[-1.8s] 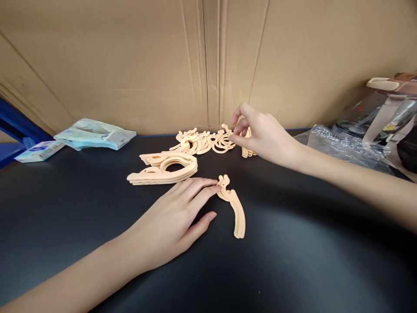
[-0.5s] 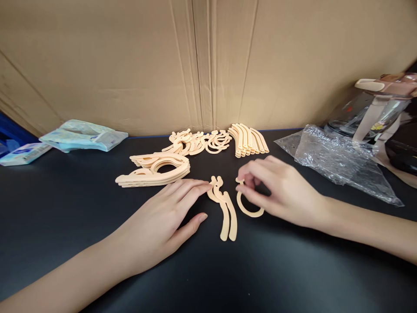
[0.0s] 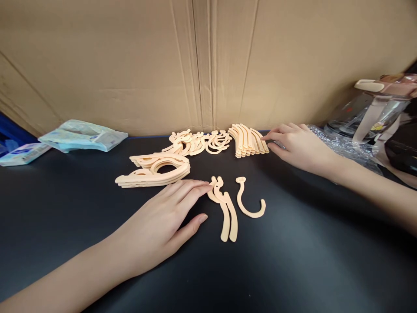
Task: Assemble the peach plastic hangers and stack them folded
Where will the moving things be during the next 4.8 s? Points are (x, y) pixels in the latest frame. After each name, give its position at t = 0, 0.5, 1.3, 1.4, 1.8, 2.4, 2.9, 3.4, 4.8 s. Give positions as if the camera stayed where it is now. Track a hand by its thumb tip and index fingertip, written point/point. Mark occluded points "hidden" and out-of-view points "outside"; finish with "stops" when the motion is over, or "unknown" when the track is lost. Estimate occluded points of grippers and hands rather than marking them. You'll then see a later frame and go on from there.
peach plastic hanger hook: (244, 209) (244, 209) (244, 209) (244, 209) (244, 209) (244, 209) (245, 211) (247, 210) (253, 144)
peach grooved hanger arm: (261, 142) (261, 139) (269, 123) (262, 118) (234, 172) (228, 172) stops
peach grooved hanger arm: (265, 141) (264, 137) (271, 119) (263, 114) (234, 167) (228, 166) stops
peach notched hanger extension: (225, 210) (225, 210) (230, 217) (234, 223) (235, 225) (235, 225) (235, 225) (235, 226) (241, 233)
peach notched hanger extension: (231, 208) (231, 208) (236, 214) (241, 220) (243, 223) (244, 223) (244, 223) (244, 226) (250, 231)
left hand: (205, 214)/(215, 192) (205, 213)/(215, 191) (205, 217)/(220, 196) (207, 218)/(223, 199) (203, 217)/(218, 199) (203, 216)/(216, 201) (211, 242)/(225, 205) (216, 273)/(233, 216) (210, 211)/(216, 192)
right hand: (270, 142)/(262, 142) (263, 145)/(267, 140) (278, 131)/(281, 116) (277, 128)/(279, 114) (251, 172)/(249, 166) (242, 171)/(244, 165) (247, 192)/(238, 192) (248, 194)/(240, 194) (249, 160)/(253, 161)

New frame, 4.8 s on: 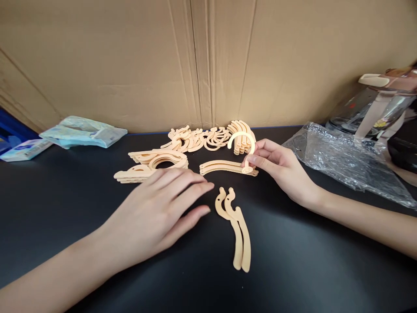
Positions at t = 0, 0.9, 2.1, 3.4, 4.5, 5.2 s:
peach plastic hanger hook: (250, 141) (275, 126) (249, 159) (241, 175) (235, 186) (237, 188)
peach grooved hanger arm: (227, 169) (237, 163) (187, 238) (202, 212) (189, 198) (187, 198)
left hand: (206, 206)/(212, 188) (213, 168)/(204, 175) (194, 185)/(204, 196) (213, 211)/(210, 214) (212, 208)/(216, 209) (211, 211)/(219, 204)
right hand: (246, 156)/(250, 157) (265, 140)/(268, 143) (243, 166)/(237, 149) (237, 183)/(233, 171) (235, 192)/(230, 192) (237, 193)/(234, 197)

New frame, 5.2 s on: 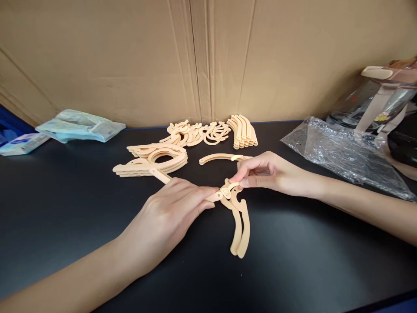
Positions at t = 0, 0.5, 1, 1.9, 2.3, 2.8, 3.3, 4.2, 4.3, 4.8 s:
peach plastic hanger hook: (236, 180) (236, 183) (235, 184) (216, 160) (214, 160) (213, 165) (217, 169) (212, 166) (213, 168) (216, 166)
peach grooved hanger arm: (186, 190) (184, 191) (181, 189) (182, 207) (178, 207) (180, 215) (178, 221) (179, 221) (180, 222) (180, 216)
peach grooved hanger arm: (223, 156) (223, 156) (223, 156) (234, 163) (242, 155) (236, 183) (231, 191) stops
left hand: (210, 202)/(218, 196) (211, 205)/(222, 197) (212, 198)/(222, 193) (210, 195)/(209, 189) (210, 195)/(210, 193) (211, 191)/(214, 204) (212, 193)/(215, 206) (214, 199)/(218, 201) (217, 200)/(220, 202) (217, 203)/(220, 204)
right hand: (236, 185)/(233, 189) (235, 189)/(231, 193) (234, 189)/(226, 193) (236, 168)/(233, 158) (249, 163)/(251, 161) (242, 185)/(233, 180) (234, 192)/(227, 187) stops

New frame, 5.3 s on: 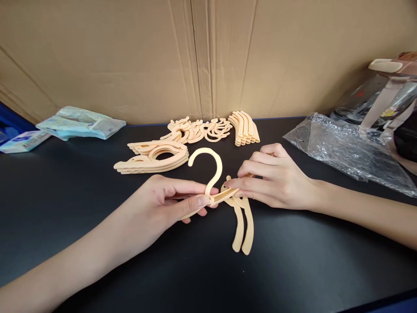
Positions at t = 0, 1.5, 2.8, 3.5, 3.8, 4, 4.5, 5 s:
peach plastic hanger hook: (216, 161) (217, 151) (221, 150) (221, 158) (218, 161) (219, 161) stops
peach grooved hanger arm: (181, 213) (176, 212) (204, 183) (221, 182) (222, 183) (222, 183) (221, 180) (223, 178)
peach grooved hanger arm: (232, 191) (228, 156) (229, 147) (227, 151) (222, 156) stops
peach notched hanger extension: (238, 215) (238, 215) (238, 215) (230, 207) (233, 207) (233, 206) (233, 209) (210, 189)
peach notched hanger extension: (249, 215) (249, 215) (249, 215) (243, 230) (251, 225) (254, 232) stops
left hand: (216, 197)/(222, 198) (209, 199)/(216, 206) (215, 210)/(240, 194) (226, 232)/(243, 223) (219, 230)/(245, 219) (225, 232)/(243, 217) (218, 226)/(231, 220) (194, 196)/(198, 203)
right hand: (235, 189)/(229, 185) (236, 187)/(220, 180) (233, 185)/(237, 168) (245, 156)/(237, 156) (243, 161)/(236, 161) (235, 186)/(232, 180) (235, 182)/(232, 181) (236, 182)/(233, 180)

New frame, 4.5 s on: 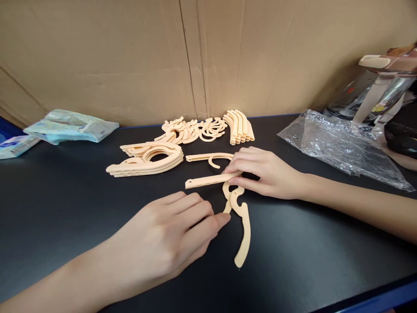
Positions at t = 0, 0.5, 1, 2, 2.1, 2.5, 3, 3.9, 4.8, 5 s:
peach grooved hanger arm: (215, 180) (217, 178) (217, 176) (220, 175) (220, 175) (219, 180) (220, 184) (220, 188) (222, 193) (222, 196)
peach notched hanger extension: (227, 209) (203, 190) (205, 193) (174, 194) (173, 187) (172, 185) (179, 194) (180, 199) (179, 208) (179, 211)
left hand: (212, 226)/(225, 220) (187, 198)/(191, 204) (202, 211)/(217, 198) (190, 186)/(178, 201) (189, 179)/(177, 194) (182, 176)/(174, 200) (199, 189)/(175, 208) (196, 199)/(177, 210) (196, 206)/(180, 219) (196, 207)/(182, 219)
right hand: (229, 182)/(227, 180) (230, 182)/(228, 179) (229, 181)/(227, 179) (230, 181)/(232, 181) (229, 182)/(231, 181) (230, 188)/(230, 185) (233, 192)/(230, 187) (233, 195)/(230, 190) (234, 196)/(232, 195) (236, 199)/(232, 197)

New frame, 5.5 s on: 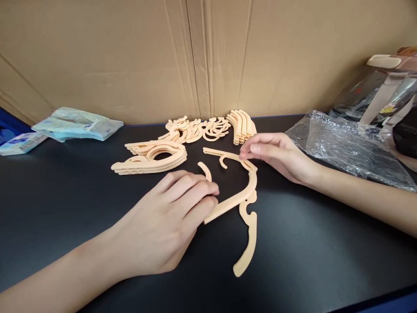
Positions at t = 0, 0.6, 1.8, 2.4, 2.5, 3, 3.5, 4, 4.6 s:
peach plastic hanger hook: (225, 160) (229, 166) (227, 164) (222, 172) (222, 172) (226, 177) (206, 168) (206, 171) (210, 181)
peach grooved hanger arm: (231, 202) (230, 203) (222, 211) (222, 193) (222, 193) (212, 195) (198, 163) stops
peach grooved hanger arm: (231, 156) (236, 163) (234, 162) (224, 169) (224, 169) (231, 179) (214, 176) (211, 182) (221, 198)
peach notched hanger extension: (207, 182) (210, 180) (224, 199) (212, 186) (212, 186) (213, 177) (207, 162) stops
left hand: (192, 210)/(212, 209) (200, 201)/(211, 194) (209, 212)/(217, 204) (195, 183)/(194, 185) (199, 188)/(197, 190) (209, 199)/(210, 188) (210, 205)/(216, 196) (213, 203)/(217, 178) (210, 199)/(214, 178)
right hand: (243, 154)/(240, 155) (235, 157)/(235, 163) (235, 159)/(234, 166) (235, 167)/(231, 171) (234, 167)/(234, 172) (240, 193)/(229, 196) (236, 180)/(222, 171) (233, 188)/(220, 181) (232, 201)/(223, 192)

